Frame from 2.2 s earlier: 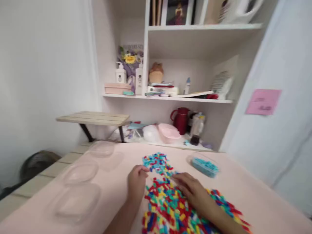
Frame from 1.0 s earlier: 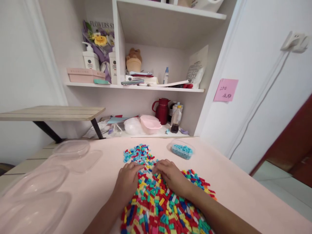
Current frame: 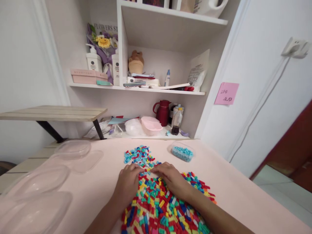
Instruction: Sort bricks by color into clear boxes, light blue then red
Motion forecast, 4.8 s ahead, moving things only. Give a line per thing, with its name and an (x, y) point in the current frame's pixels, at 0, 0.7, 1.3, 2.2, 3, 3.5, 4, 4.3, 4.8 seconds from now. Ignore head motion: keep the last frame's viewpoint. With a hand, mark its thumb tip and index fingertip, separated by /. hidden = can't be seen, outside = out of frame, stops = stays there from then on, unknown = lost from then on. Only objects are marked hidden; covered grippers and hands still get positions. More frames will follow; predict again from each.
light blue brick: hidden hidden (158, 170) (161, 167) (177, 151) hidden hidden hidden hidden
light blue brick: hidden hidden hidden hidden hidden hidden (151, 174) (152, 174) (163, 152)
left hand: (136, 174)/(146, 172) (135, 172)/(144, 171) (136, 179)/(151, 176) (135, 172)/(144, 174) (134, 172)/(142, 173) (130, 170)/(137, 170) (131, 171)/(140, 174) stops
right hand: (158, 172)/(151, 173) (157, 173)/(148, 169) (162, 170)/(156, 169) (162, 168)/(160, 167) (181, 152)/(177, 152) (172, 166)/(164, 166) (156, 170)/(149, 172) (155, 173)/(149, 174) (166, 152)/(162, 152)

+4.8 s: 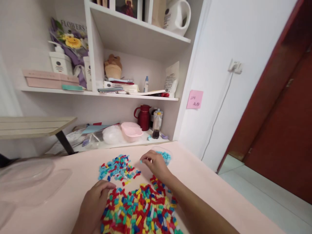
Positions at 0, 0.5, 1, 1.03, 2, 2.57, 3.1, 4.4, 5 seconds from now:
right hand: (145, 161)/(141, 162) (168, 145)/(164, 144) (160, 175)/(161, 174) (160, 176)/(161, 174) (145, 158)/(143, 161) (129, 185)/(123, 190) (131, 189)/(126, 188) (149, 156)/(145, 156) (143, 168)/(138, 165)

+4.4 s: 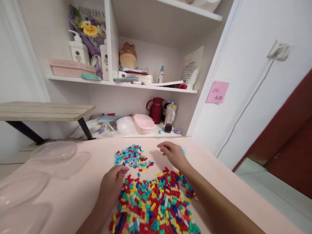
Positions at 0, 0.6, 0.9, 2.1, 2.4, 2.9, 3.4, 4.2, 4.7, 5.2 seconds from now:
light blue brick: hidden hidden (150, 163) (168, 147) hidden hidden hidden hidden hidden hidden
light blue brick: hidden hidden hidden hidden hidden hidden (148, 168) (157, 166) (159, 164) (161, 163)
right hand: (162, 147)/(158, 147) (155, 159)/(150, 155) (153, 163)/(149, 164) (165, 147)/(162, 146) (179, 139)/(173, 137) (151, 167)/(145, 163) (148, 172)/(146, 166) (159, 157)/(151, 156) (158, 166)/(158, 166) (158, 168)/(157, 165)

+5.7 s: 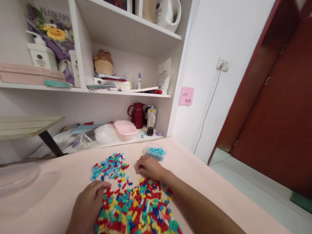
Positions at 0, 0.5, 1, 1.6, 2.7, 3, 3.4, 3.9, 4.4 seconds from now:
light blue brick: (139, 169) (137, 153) (137, 153) (126, 157) hidden hidden hidden hidden hidden
light blue brick: hidden hidden hidden hidden (131, 174) (131, 176) (155, 148) hidden hidden
right hand: (138, 173)/(137, 172) (157, 144)/(153, 141) (144, 157)/(138, 154) (133, 167)/(133, 159) (135, 173)/(131, 175) (134, 176)/(129, 178) (155, 149)/(152, 147) (142, 165)/(136, 164) (136, 181)/(131, 181)

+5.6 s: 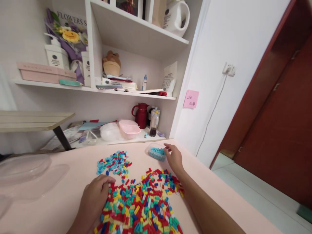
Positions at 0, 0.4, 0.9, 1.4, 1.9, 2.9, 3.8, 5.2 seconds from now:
left hand: (106, 183)/(114, 184) (107, 184)/(115, 184) (104, 183)/(115, 178) (108, 185)/(119, 178) (110, 190)/(124, 180) (110, 188)/(122, 184) (110, 185)/(121, 185) (111, 188)/(124, 181)
right hand: (166, 148)/(163, 145) (158, 150)/(154, 149) (126, 191)/(123, 169) (135, 171)/(130, 173) (134, 173)/(134, 181) (132, 179)/(123, 178) (155, 153)/(150, 151) (139, 173)/(132, 174)

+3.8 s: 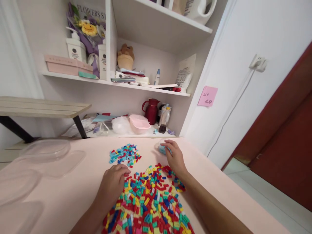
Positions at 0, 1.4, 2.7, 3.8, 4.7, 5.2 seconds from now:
right hand: (166, 148)/(161, 146) (149, 166)/(142, 166) (151, 161)/(142, 157) (141, 171)/(135, 167) (147, 165)/(142, 165) (152, 161)/(144, 159)

